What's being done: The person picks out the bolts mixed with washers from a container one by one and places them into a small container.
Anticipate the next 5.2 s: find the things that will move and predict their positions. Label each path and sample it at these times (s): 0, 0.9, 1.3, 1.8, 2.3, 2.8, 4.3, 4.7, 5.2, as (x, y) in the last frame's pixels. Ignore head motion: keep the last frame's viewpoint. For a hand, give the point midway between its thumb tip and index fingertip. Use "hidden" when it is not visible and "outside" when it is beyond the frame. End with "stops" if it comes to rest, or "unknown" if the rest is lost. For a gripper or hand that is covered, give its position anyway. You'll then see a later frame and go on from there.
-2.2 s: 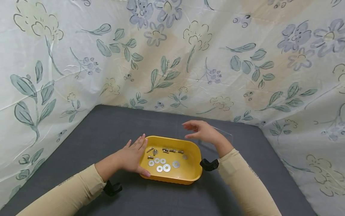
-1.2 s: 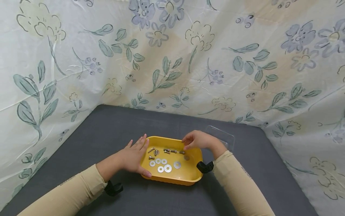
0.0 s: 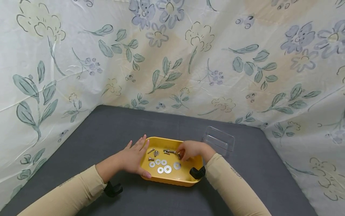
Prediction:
small silver bolt: (178, 154) hidden hidden (174, 160) (173, 156) (175, 148) (201, 132) (209, 130) (216, 130)
right hand: (180, 159) (176, 163) (174, 161) (175, 163) (174, 158) (177, 150) (202, 133) (210, 131) (216, 132)

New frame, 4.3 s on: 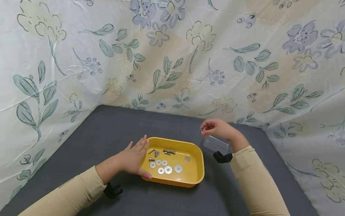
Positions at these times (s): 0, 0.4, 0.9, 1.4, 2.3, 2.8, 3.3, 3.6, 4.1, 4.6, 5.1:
small silver bolt: (202, 132) (210, 130) (217, 130) (222, 132) (225, 134) (215, 141) stops
right hand: (203, 133) (211, 131) (217, 132) (223, 133) (225, 135) (225, 134) (220, 131) (212, 131) (195, 133) (184, 139) (180, 143)

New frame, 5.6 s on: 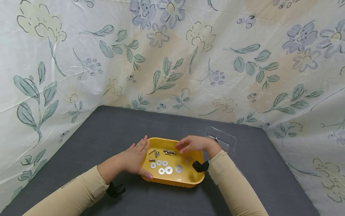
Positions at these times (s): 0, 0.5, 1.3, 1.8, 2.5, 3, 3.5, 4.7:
small silver bolt: (173, 152) (172, 153) (171, 156) (173, 160) (175, 161) (175, 156) (177, 150) (194, 139)
right hand: (178, 151) (176, 155) (172, 158) (173, 163) (175, 163) (175, 158) (177, 152) (195, 141)

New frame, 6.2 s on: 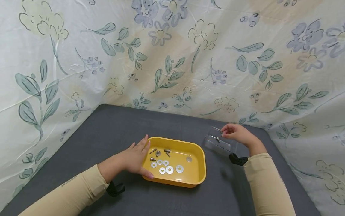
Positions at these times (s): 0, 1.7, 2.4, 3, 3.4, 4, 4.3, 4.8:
small silver bolt: (223, 133) (209, 144) stops
right hand: (223, 135) (222, 131) (207, 131) (190, 137) (176, 143) (170, 147) (168, 149) (169, 154)

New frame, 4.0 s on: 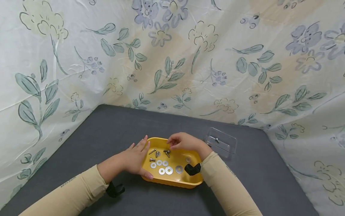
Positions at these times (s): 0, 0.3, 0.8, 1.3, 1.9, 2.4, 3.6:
small silver bolt: (167, 155) (167, 155) (167, 155) (167, 157) (168, 160) (167, 158) (170, 146)
right hand: (169, 148) (168, 150) (168, 154) (169, 160) (169, 163) (168, 161) (172, 148)

